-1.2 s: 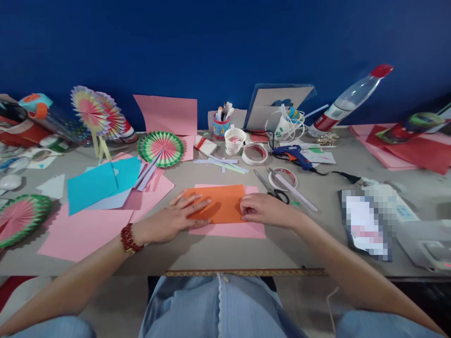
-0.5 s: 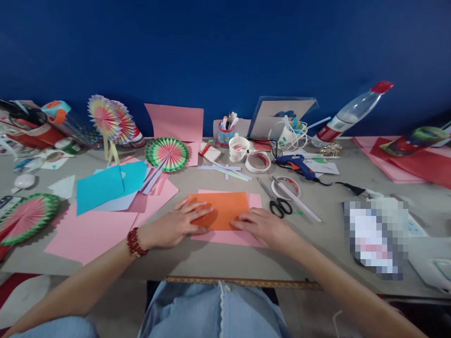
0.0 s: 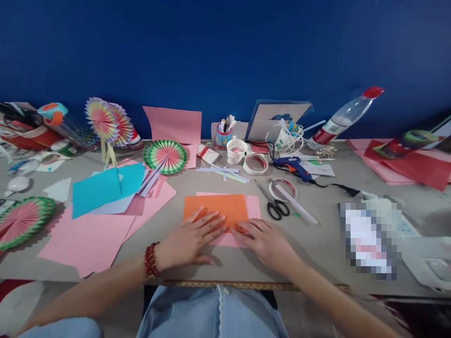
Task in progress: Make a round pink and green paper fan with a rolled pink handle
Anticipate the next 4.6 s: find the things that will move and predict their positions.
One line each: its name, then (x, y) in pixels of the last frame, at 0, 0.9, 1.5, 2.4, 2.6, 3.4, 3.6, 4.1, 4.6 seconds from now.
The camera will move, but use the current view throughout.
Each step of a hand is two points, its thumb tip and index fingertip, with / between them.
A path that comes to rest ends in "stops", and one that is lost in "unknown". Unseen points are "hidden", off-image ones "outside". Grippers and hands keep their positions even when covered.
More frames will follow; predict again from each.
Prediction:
orange paper sheet: (216, 213) (216, 214) (215, 214) (208, 184) (223, 182) (224, 210) stops
left hand: (216, 263)/(229, 228) (207, 265)/(219, 229) (183, 259)/(188, 227) (205, 207)/(206, 215) (205, 202)/(212, 195) (209, 226)/(209, 227) (210, 226)/(210, 227) (199, 221)/(196, 224) (197, 217)/(196, 220)
right hand: (248, 239)/(234, 232) (243, 253)/(241, 229) (241, 232)/(233, 223) (225, 237)/(215, 229) (227, 238)/(212, 235) (246, 227)/(242, 229) (234, 230)/(231, 229) (228, 222)/(228, 222) (224, 219)/(225, 220)

